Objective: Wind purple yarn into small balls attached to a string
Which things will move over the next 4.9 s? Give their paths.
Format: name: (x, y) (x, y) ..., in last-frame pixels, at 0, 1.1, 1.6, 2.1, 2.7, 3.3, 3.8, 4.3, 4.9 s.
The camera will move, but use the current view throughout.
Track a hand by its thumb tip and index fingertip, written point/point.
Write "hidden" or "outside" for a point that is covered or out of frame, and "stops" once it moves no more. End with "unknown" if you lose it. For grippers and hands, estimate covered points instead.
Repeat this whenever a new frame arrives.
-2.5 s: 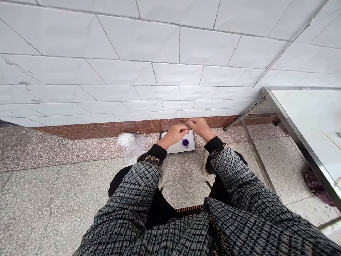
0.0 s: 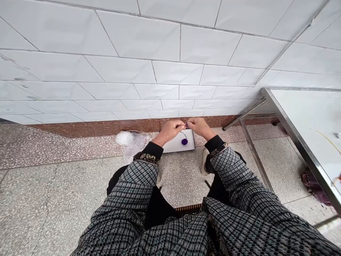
purple yarn bundle: (186, 125) (194, 117) (189, 126) (187, 125) (190, 120) (186, 126) (186, 118) stops
left hand: (184, 127)/(184, 131) (186, 130)/(185, 134) (182, 125)/(181, 129) (186, 132)/(186, 136) (186, 129)/(185, 133) (184, 123)/(185, 123) (182, 119)/(183, 118) (187, 119)/(184, 119) (185, 119)/(185, 115)
right hand: (188, 124)/(189, 129) (192, 111)/(194, 119) (186, 120)/(189, 126) (187, 125)/(188, 129) (190, 114)/(190, 120) (184, 122)/(184, 127) (188, 114)/(187, 117) (187, 109)/(186, 113) (184, 113)/(182, 114)

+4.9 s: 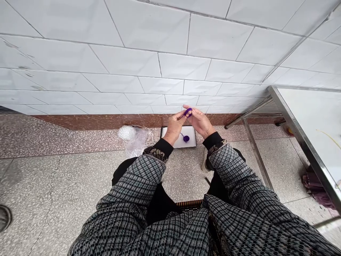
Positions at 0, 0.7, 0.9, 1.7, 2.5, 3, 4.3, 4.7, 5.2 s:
purple yarn bundle: (188, 112) (187, 114) (185, 115) (182, 118) (185, 117) (186, 115) (190, 115) (188, 121) (188, 126)
left hand: (189, 115)/(189, 111) (184, 111)/(185, 108) (189, 117)/(188, 113) (178, 118)/(177, 118) (186, 119)/(185, 119) (187, 117)/(186, 113) (187, 121)/(187, 122) (183, 119)/(185, 121) (186, 123)/(187, 126)
right hand: (189, 108)/(186, 110) (189, 108)/(189, 114) (188, 111)/(189, 116) (185, 120)/(186, 125) (186, 115)/(184, 121) (188, 113)/(186, 117) (190, 114)/(192, 114) (187, 120)/(190, 119) (188, 125)/(189, 124)

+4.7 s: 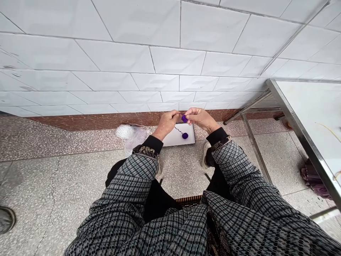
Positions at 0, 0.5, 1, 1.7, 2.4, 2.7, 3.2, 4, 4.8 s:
purple yarn bundle: (184, 118) (185, 123) (186, 113) (184, 111) (183, 124) (181, 115) (181, 124) (180, 112) (181, 123)
left hand: (180, 115)/(182, 118) (183, 120)/(183, 123) (188, 124)/(187, 127) (182, 116)/(183, 116) (181, 118)/(183, 120) (180, 114)/(181, 115) (180, 117)/(182, 120) (178, 112)/(179, 115) (179, 116)/(179, 120)
right hand: (183, 117)/(186, 116) (185, 122)/(185, 121) (186, 115)/(189, 112) (183, 111)/(189, 110) (184, 124)/(183, 123) (181, 116)/(184, 114) (182, 124)/(183, 118) (179, 112)/(181, 110) (180, 124)/(182, 122)

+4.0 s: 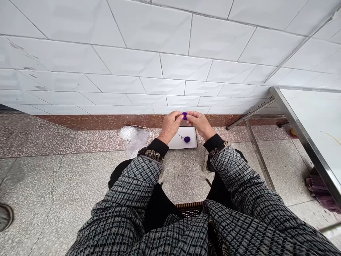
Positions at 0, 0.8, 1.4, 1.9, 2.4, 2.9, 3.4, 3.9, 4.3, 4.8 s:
purple yarn bundle: (184, 116) (185, 127) (186, 130) (191, 124) (193, 115) (188, 123) (190, 123) (193, 118) (193, 114) (190, 118)
left hand: (183, 116)/(183, 118) (184, 120)/(184, 124) (185, 121)/(185, 125) (188, 125)/(188, 129) (190, 127)/(189, 131) (185, 121)/(186, 125) (186, 123)/(187, 126) (189, 127)/(190, 131) (189, 126)/(189, 130) (187, 124)/(188, 128)
right hand: (184, 116)/(185, 114) (185, 128)/(186, 126) (187, 129)/(188, 127) (190, 124)/(191, 122) (190, 116)/(194, 116) (187, 124)/(189, 122) (190, 124)/(192, 122) (191, 120)/(194, 119) (190, 116)/(194, 116) (189, 119)/(192, 118)

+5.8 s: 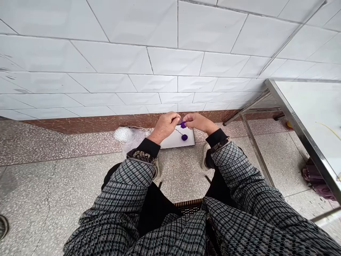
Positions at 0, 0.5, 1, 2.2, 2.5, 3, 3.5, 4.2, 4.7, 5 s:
purple yarn bundle: (183, 124) (186, 110) (189, 108) (184, 115) (183, 125) (183, 125) (183, 110) (181, 115) (186, 110) (182, 123)
left hand: (180, 119)/(180, 123) (183, 122)/(183, 122) (185, 119)/(188, 121) (182, 119)/(183, 123) (181, 120)/(182, 125) (181, 120)/(181, 121) (181, 114)/(182, 116) (178, 118)/(179, 121) (183, 120)/(184, 123) (178, 117)/(180, 120)
right hand: (183, 125)/(184, 122) (184, 109)/(189, 112) (186, 106)/(192, 110) (183, 116)/(185, 116) (183, 125)/(184, 123) (183, 127)/(184, 125) (182, 110)/(186, 111) (179, 116)/(182, 114) (184, 111)/(188, 111) (182, 124)/(182, 121)

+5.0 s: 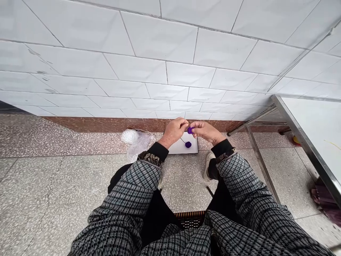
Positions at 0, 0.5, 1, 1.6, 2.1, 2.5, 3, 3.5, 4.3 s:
purple yarn bundle: (190, 130) (189, 134) (189, 133) (192, 132) (192, 128) (194, 118) (193, 119) (194, 119) (189, 132)
left hand: (187, 125)/(188, 128) (188, 126)/(188, 130) (189, 127)/(189, 131) (191, 127)/(190, 132) (191, 131)/(190, 135) (193, 133)/(192, 137) (191, 130)/(190, 135) (189, 130)/(188, 134) (185, 126)/(187, 128)
right hand: (190, 131)/(191, 128) (191, 134)/(192, 131) (190, 133)/(191, 131) (192, 133)/(193, 130) (191, 130)/(193, 127) (193, 121)/(196, 120) (194, 121)/(196, 120) (193, 122)/(195, 120) (190, 134)/(189, 131)

